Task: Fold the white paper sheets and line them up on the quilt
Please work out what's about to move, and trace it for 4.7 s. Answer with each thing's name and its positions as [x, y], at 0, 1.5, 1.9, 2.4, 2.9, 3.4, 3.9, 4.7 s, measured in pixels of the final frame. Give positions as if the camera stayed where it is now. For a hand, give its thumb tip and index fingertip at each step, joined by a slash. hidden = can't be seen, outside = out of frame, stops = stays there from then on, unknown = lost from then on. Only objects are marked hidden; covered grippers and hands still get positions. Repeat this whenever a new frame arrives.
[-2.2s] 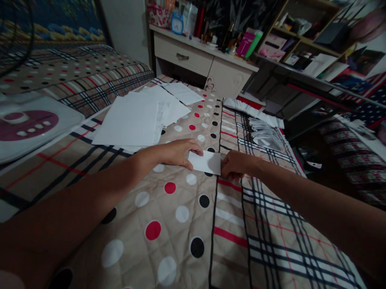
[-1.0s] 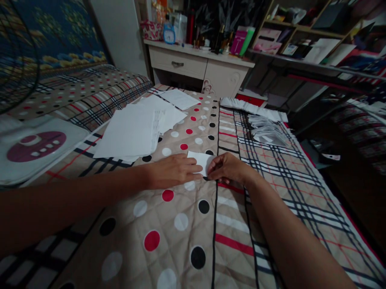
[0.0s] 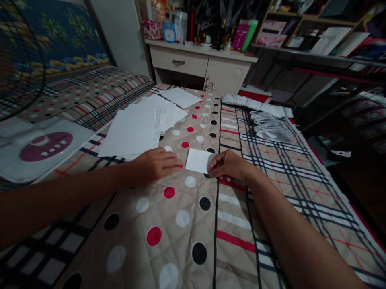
small folded white paper: [200, 161] [201, 160] [199, 159] [204, 162] [198, 158] [194, 145] [200, 147] [193, 169]
left hand: [173, 170]/[181, 171] [194, 170]/[185, 165] [194, 169]/[185, 164] [185, 170]/[182, 166] [187, 152]/[183, 150] [188, 146]/[187, 145] [196, 148]/[198, 147] [198, 144]/[198, 145]
right hand: [210, 176]/[210, 173] [205, 171]/[210, 172] [198, 172]/[202, 173] [226, 172]/[228, 173] [215, 167]/[214, 157] [219, 151]/[213, 140] [215, 157]/[201, 150] [206, 152]/[206, 165]

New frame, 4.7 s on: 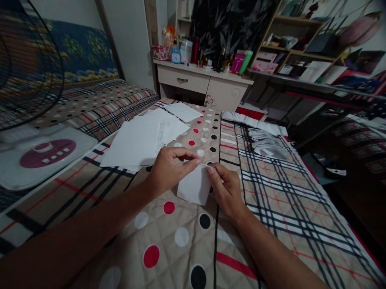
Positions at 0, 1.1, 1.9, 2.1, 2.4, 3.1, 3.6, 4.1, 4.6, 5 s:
small folded white paper: [195, 184] [214, 165] [198, 174] [198, 185] [198, 189] [194, 173] [200, 170] [206, 167] [202, 167] [202, 169]
left hand: [200, 160]/[200, 160] [194, 157]/[193, 155] [191, 156]/[190, 159] [197, 164]/[195, 170] [199, 165]/[196, 171] [201, 165]/[191, 153] [177, 143]/[174, 157] [199, 166]/[201, 160] [204, 181]/[202, 164] [206, 184]/[204, 160]
right hand: [208, 168]/[207, 181] [231, 156]/[228, 168] [206, 174]/[212, 177] [206, 168]/[205, 169] [201, 169]/[202, 174] [196, 171]/[196, 174] [205, 168]/[204, 167] [211, 164]/[210, 166] [210, 161]/[208, 174] [210, 161]/[207, 173]

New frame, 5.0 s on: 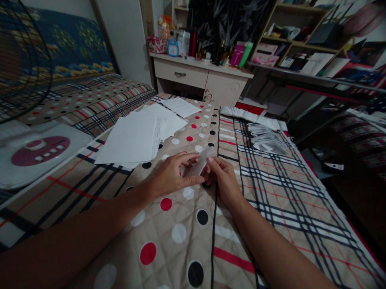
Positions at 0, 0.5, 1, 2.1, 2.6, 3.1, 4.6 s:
small folded white paper: [200, 165] [200, 161] [192, 155] [198, 147] [200, 150] [205, 159] [196, 166]
left hand: [204, 180]/[202, 156] [197, 169]/[197, 156] [190, 159]/[186, 150] [194, 161]/[189, 152] [195, 165]/[189, 154] [186, 181]/[206, 179] [197, 188]/[204, 188]
right hand: [208, 157]/[205, 169] [209, 162]/[210, 169] [210, 159]/[211, 162] [218, 155]/[229, 142] [217, 155]/[224, 145] [215, 162]/[219, 150] [208, 172]/[212, 173]

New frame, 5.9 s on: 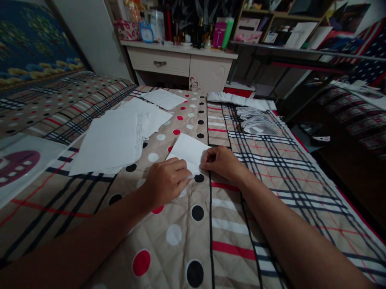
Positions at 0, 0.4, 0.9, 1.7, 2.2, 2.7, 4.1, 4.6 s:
left hand: [190, 176]/[189, 178] [193, 175]/[194, 172] [191, 167]/[188, 172] [187, 175]/[180, 182] [184, 176]/[172, 182] [182, 173]/[170, 182] [182, 169]/[171, 175] [182, 170]/[171, 172]

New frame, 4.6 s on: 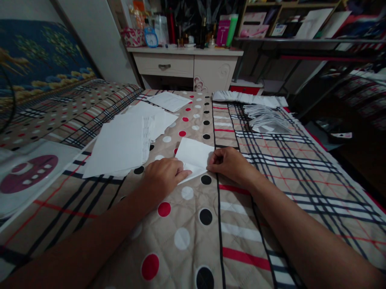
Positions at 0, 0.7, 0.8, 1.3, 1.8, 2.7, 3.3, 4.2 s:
left hand: [189, 172]/[178, 174] [199, 170]/[192, 170] [202, 170]/[192, 170] [191, 177]/[192, 171] [182, 186]/[191, 172] [177, 188]/[192, 172] [175, 161]/[187, 165] [181, 165]/[188, 166]
right hand: [210, 168]/[211, 168] [209, 168]/[211, 167] [209, 168]/[210, 167] [209, 168]/[211, 168] [201, 166]/[210, 166] [209, 153]/[213, 146] [215, 162]/[210, 155] [214, 170]/[209, 175]

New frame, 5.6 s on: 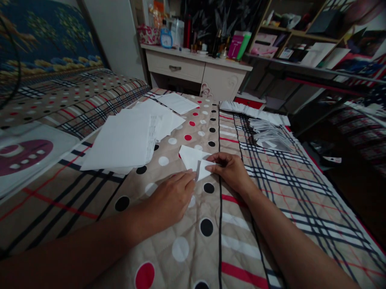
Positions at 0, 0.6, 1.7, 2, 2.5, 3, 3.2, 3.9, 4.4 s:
right hand: [206, 168]/[208, 162] [205, 168]/[208, 164] [200, 181]/[203, 178] [200, 178]/[201, 177] [206, 173]/[206, 173] [205, 163]/[208, 167] [203, 165]/[206, 167] [206, 161]/[208, 164] [204, 163]/[205, 165]

